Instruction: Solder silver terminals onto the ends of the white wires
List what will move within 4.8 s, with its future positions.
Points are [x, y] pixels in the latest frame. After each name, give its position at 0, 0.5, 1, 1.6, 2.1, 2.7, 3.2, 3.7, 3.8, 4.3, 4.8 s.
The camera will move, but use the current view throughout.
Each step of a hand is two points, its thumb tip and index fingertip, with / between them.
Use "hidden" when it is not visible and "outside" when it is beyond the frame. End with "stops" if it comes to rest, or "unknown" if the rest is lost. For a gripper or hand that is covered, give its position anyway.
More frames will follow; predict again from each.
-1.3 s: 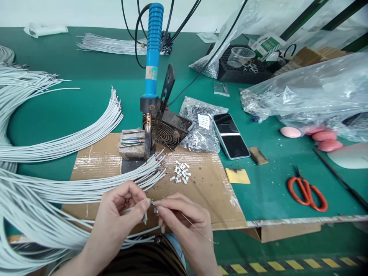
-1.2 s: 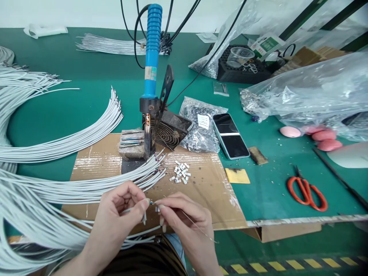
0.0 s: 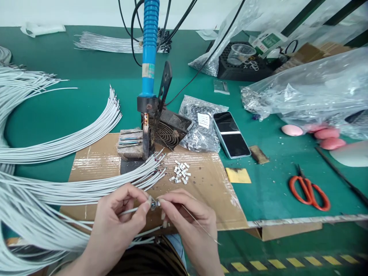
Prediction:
white wire: [130, 211] [131, 209] [131, 207] [132, 200] [126, 183] [129, 173] [128, 170] stops
small silver terminal: [157, 203] [155, 203] [155, 202] [156, 195] [147, 174] [149, 164] stops
thin solder wire: [197, 222] [195, 220] [195, 220] [194, 222] [178, 203] [176, 195] [176, 190] stops
left hand: [152, 203]/[148, 208] [152, 202]/[148, 210] [152, 201]/[148, 209] [150, 194]/[146, 201] [137, 176]/[137, 181] [143, 164]/[142, 169] [142, 162]/[141, 167] stops
right hand: [158, 201]/[158, 202] [156, 200]/[152, 199] [156, 199]/[152, 198] [169, 188]/[154, 183] [165, 179]/[163, 193] [157, 174]/[159, 182] [159, 168]/[160, 178] stops

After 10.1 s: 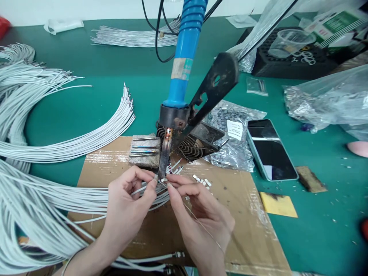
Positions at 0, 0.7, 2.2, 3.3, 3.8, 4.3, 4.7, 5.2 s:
white wire: [139, 190] [139, 193] [138, 192] [138, 193] [139, 193] [138, 199] [140, 222] [149, 235]
small silver terminal: [163, 180] [163, 183] [162, 183] [162, 182] [163, 183] [164, 187] [166, 201] [168, 212]
thin solder wire: [197, 219] [197, 220] [195, 222] [193, 221] [194, 221] [204, 226] [206, 234] [209, 245]
left hand: [156, 180]/[154, 186] [156, 182]/[156, 190] [153, 182]/[155, 190] [151, 182]/[153, 190] [152, 183]/[155, 190] [154, 186]/[154, 194] [159, 207]/[155, 213] [166, 226]/[156, 228]
right hand: [170, 188]/[172, 198] [170, 188]/[172, 200] [170, 187]/[169, 194] [168, 187]/[168, 193] [168, 188]/[169, 194] [180, 183]/[172, 187] [173, 192]/[172, 206] [175, 201]/[174, 217]

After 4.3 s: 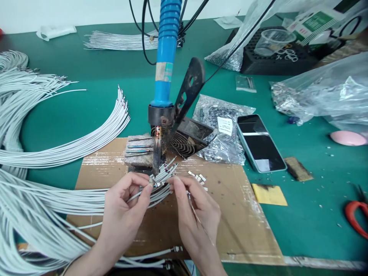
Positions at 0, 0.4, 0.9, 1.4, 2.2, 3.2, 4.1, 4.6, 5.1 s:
white wire: [135, 197] [137, 220] [147, 232] [146, 238] [150, 241] stops
white wire: hidden hidden hidden hidden [141, 237] [136, 225] [140, 228] [139, 228] [133, 223]
small silver terminal: [160, 184] [163, 198] [165, 209] [165, 213] [173, 212] stops
small silver terminal: hidden hidden hidden hidden [205, 195] [158, 213] [163, 226] [163, 227] [157, 218]
thin solder wire: [198, 218] [200, 226] [203, 236] [202, 237] [250, 246] [205, 245] [203, 235] [206, 243] [189, 243]
left hand: [150, 184]/[150, 191] [155, 203]/[152, 210] [161, 220]/[153, 223] [161, 224]/[153, 229] [133, 226]/[139, 229] [160, 212]/[155, 227] [161, 224]/[148, 235] [160, 215]/[149, 234] [158, 210]/[150, 214]
right hand: [175, 179]/[167, 183] [168, 188]/[167, 202] [170, 196]/[169, 212] [167, 201]/[167, 215] [207, 198]/[201, 198] [162, 215]/[156, 214] [158, 229]/[160, 232] [156, 221]/[157, 228] [160, 218]/[149, 215]

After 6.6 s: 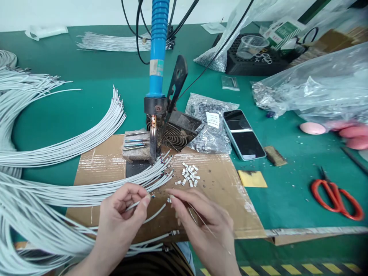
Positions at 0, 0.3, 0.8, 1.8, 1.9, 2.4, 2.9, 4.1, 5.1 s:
small silver terminal: [169, 198] [161, 199] [156, 202] [157, 203] [158, 203] [158, 201] [168, 201] [160, 205] [160, 198]
thin solder wire: [204, 223] [198, 216] [194, 217] [193, 229] [194, 226] [197, 227] [194, 218] [198, 218] [201, 213]
right hand: [171, 197]/[164, 192] [162, 198]/[158, 198] [156, 198]/[152, 200] [157, 204]/[150, 204] [159, 202]/[153, 200] [159, 202]/[159, 205] [173, 202]/[167, 202] [161, 203]/[159, 204] [160, 197]/[158, 194]

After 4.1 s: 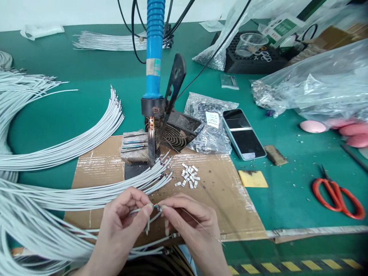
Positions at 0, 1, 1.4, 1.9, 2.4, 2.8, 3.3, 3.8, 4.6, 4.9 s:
white wire: [135, 211] [136, 205] [136, 202] [136, 199] [132, 188] [133, 182] [133, 181] [132, 177] stops
small silver terminal: [159, 209] [159, 201] [159, 198] [162, 194] [154, 179] [154, 172] [154, 171] stops
thin solder wire: [198, 222] [201, 217] [202, 216] [197, 212] [189, 210] [188, 207] [189, 204] [190, 199] stops
left hand: [156, 201]/[150, 211] [156, 199]/[153, 205] [154, 196]/[155, 204] [155, 193]/[153, 199] [147, 179]/[146, 185] [148, 174]/[148, 178] [149, 173]/[147, 178] [148, 169]/[147, 174] [146, 167]/[145, 172] [144, 169]/[144, 175]
right hand: [161, 206]/[158, 207] [160, 200]/[158, 197] [161, 195]/[157, 192] [170, 190]/[158, 184] [178, 183]/[177, 200] [167, 180]/[167, 192] [165, 178]/[166, 189] [165, 175]/[166, 185] stops

